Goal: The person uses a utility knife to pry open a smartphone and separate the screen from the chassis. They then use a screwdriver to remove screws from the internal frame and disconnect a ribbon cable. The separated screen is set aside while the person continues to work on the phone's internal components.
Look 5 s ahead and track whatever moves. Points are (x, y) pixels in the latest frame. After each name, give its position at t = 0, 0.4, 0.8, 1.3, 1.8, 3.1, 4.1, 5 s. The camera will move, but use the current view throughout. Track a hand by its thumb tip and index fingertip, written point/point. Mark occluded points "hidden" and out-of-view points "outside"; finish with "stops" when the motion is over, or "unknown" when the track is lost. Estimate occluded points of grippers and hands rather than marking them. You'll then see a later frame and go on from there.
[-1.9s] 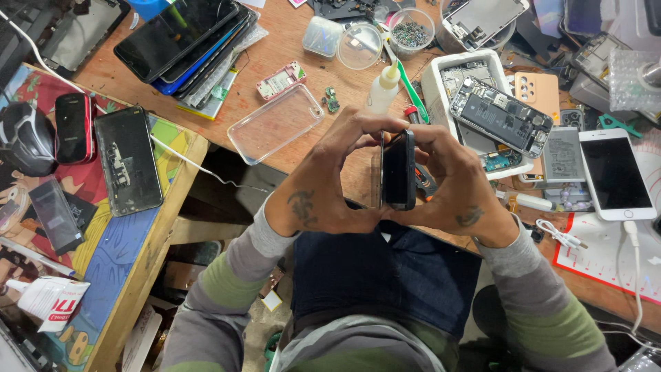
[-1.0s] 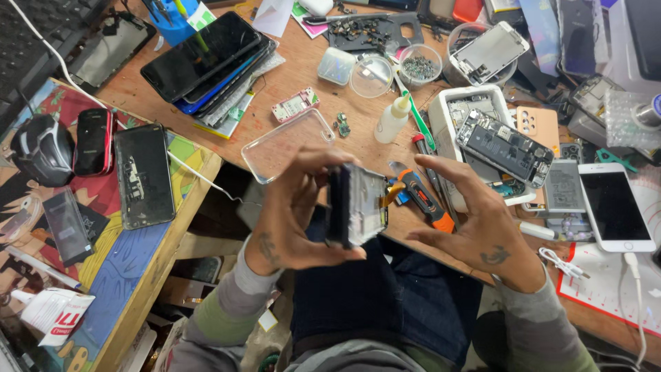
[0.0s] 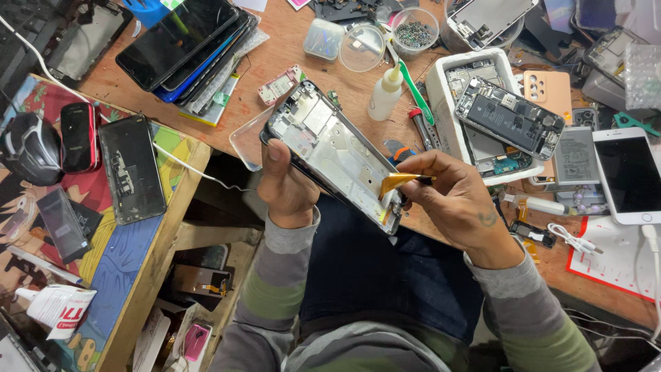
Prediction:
black and silver phone chassis: (334, 157) (405, 207) (404, 215) (383, 212) (385, 210) (398, 202) (395, 203) (381, 210)
phone screen with orange ribbon cable: (310, 174) (392, 208) (383, 207) (365, 199) (366, 197) (381, 196) (379, 195) (367, 203)
orange and black utility knife: (406, 157) (406, 157) (406, 157) (406, 157) (402, 170) (440, 189) (396, 178) (397, 132)
left hand: (270, 146)/(294, 101) (405, 261)/(383, 165) (398, 278)/(418, 247) (378, 272)/(389, 247) (389, 274)/(394, 253) (402, 261)/(431, 250) (401, 262)/(429, 250) (396, 266)/(388, 239)
right hand: (406, 185)/(398, 170) (384, 241)/(397, 156) (392, 209)/(395, 183) (389, 114)/(407, 60) (400, 180)/(414, 158) (416, 176)/(424, 166) (398, 186)/(402, 168) (400, 152)/(446, 173)

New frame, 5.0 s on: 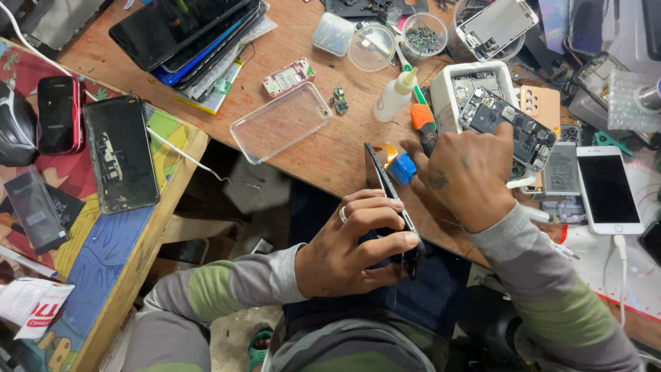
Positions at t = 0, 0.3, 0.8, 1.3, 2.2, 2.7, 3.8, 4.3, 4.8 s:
black and silver phone chassis: (399, 210) (397, 207) (392, 208) (388, 206) (390, 203) (391, 204) (391, 199) (450, 203) (454, 217)
phone screen with orange ribbon cable: (384, 202) (382, 197) (376, 198) (372, 195) (374, 194) (375, 196) (376, 193) (418, 199) (423, 211)
squeeze bottle with yellow nozzle: (396, 95) (396, 95) (423, 91) (421, 104) (427, 119) (446, 110) (393, 79) stops
left hand: (406, 267)/(410, 240) (405, 265)/(405, 236) (399, 268)/(399, 244) (395, 267)/(391, 239) (395, 268)/(397, 235) (395, 267)/(399, 237) (397, 252)/(393, 205) (424, 261)/(438, 182) (430, 261)/(436, 172)
right hand: (406, 151)/(447, 176) (407, 147)/(452, 154) (416, 97)/(418, 69) (434, 111)/(403, 88) (436, 111)/(396, 109) (467, 113)/(429, 101) (416, 187)/(414, 110) (417, 220)/(438, 152) (411, 234)/(441, 161)

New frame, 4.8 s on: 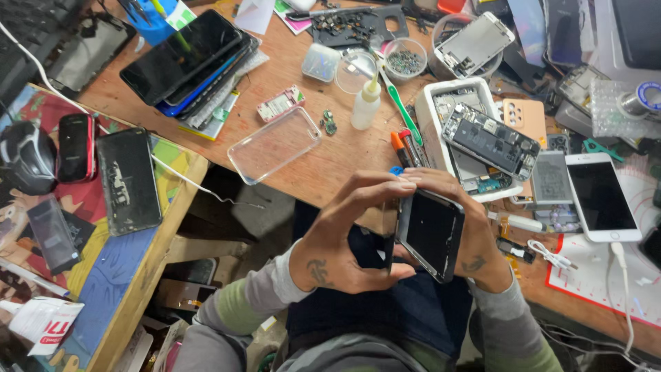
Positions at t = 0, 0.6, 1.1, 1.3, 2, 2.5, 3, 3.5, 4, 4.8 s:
black and silver phone chassis: (431, 231) (357, 182) (357, 186) (358, 186) (437, 189) (455, 199) (470, 219) (488, 240) (473, 239) (457, 229)
phone screen with orange ribbon cable: (393, 227) (312, 173) (311, 182) (312, 182) (388, 180) (371, 190) (354, 198) (331, 192) (324, 189) (324, 200)
left hand: (407, 275)/(399, 190) (340, 207)/(340, 151) (338, 202)/(346, 153) (334, 205)/(363, 155) (419, 239)/(397, 150) (407, 246)/(377, 147) (377, 232)/(365, 162) (393, 232)/(359, 154) (389, 215)/(384, 183) (385, 212)/(383, 190)
right hand: (393, 250)/(414, 179) (381, 275)/(403, 188) (387, 257)/(410, 222) (394, 255)/(422, 220) (391, 258)/(405, 195) (398, 259)/(426, 188) (400, 267)/(437, 188) (401, 268)/(438, 191) (396, 263)/(436, 188) (397, 250)/(417, 210)

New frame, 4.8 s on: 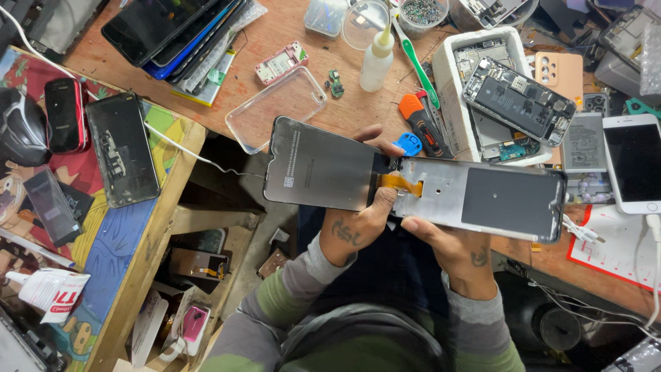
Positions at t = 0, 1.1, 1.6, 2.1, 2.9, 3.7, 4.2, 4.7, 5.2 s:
black and silver phone chassis: (478, 198) (485, 196) (496, 199) (540, 199) (488, 192) (471, 182) (469, 180) (471, 175) (475, 172)
phone screen with orange ribbon cable: (328, 166) (335, 167) (343, 188) (293, 147) (249, 109) (287, 4) outside outside (288, 15)
left hand: (397, 180)/(396, 155) (381, 170)/(388, 157) (389, 172)/(389, 144) (346, 164)/(336, 119) (294, 139)/(283, 116) (287, 26)/(274, 8) outside (299, 6)/outside (278, 75)/(263, 49)
right hand: (410, 221)/(433, 177) (429, 213)/(446, 178) (428, 209)/(453, 180) (467, 201)/(508, 169) (421, 203)/(435, 176) (412, 198)/(423, 171) (409, 197)/(415, 177) (414, 193)/(421, 173) (432, 193)/(443, 164)

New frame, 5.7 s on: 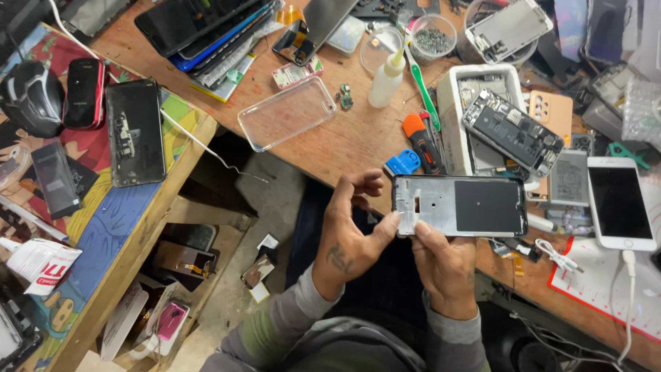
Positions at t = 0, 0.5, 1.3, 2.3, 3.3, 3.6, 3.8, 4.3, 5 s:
black and silver phone chassis: (459, 206) (443, 214) (450, 219) (399, 224) (411, 215) (411, 220) (422, 212) (424, 207) (511, 188)
left hand: (397, 216)/(378, 174) (391, 198)/(389, 197) (399, 215)/(397, 206) (380, 182)/(382, 154) (379, 201)/(374, 208) (369, 180)/(372, 181) (376, 204)/(381, 196) (387, 238)/(390, 219) (309, 193)/(316, 192)
right hand: (422, 226)/(433, 193) (415, 245)/(416, 203) (428, 256)/(423, 212) (416, 254)/(404, 230) (425, 249)/(418, 215) (426, 254)/(417, 221) (429, 247)/(426, 212) (432, 239)/(431, 211) (510, 226)/(512, 202)

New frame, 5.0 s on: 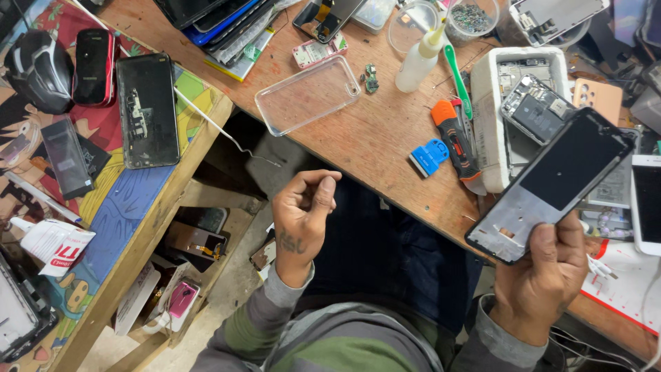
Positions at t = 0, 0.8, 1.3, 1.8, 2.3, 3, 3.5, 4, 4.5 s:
black and silver phone chassis: (550, 186) (560, 190) (564, 190) (588, 203) (614, 218) (430, 192) (298, 158) (45, 219) outside
blue plastic scraper: (429, 157) (429, 157) (437, 158) (462, 170) (527, 180) (515, 172) (515, 172) hidden hidden
left hand: (332, 180)/(339, 179) (371, 204)/(370, 197) (445, 185)/(441, 132) (462, 189)/(465, 151) (513, 188)/(556, 149) (400, 213)/(391, 194) (276, 204)/(276, 199) (220, 209)/(229, 196) (219, 199)/(232, 194)
right hand: (546, 227)/(550, 202) (552, 232)/(560, 205) (559, 231)/(565, 204) (582, 244)/(584, 217) (600, 259)/(601, 229) (442, 224)/(450, 187) (335, 194)/(334, 157) (131, 255)/(119, 221) (6, 349)/(14, 322)

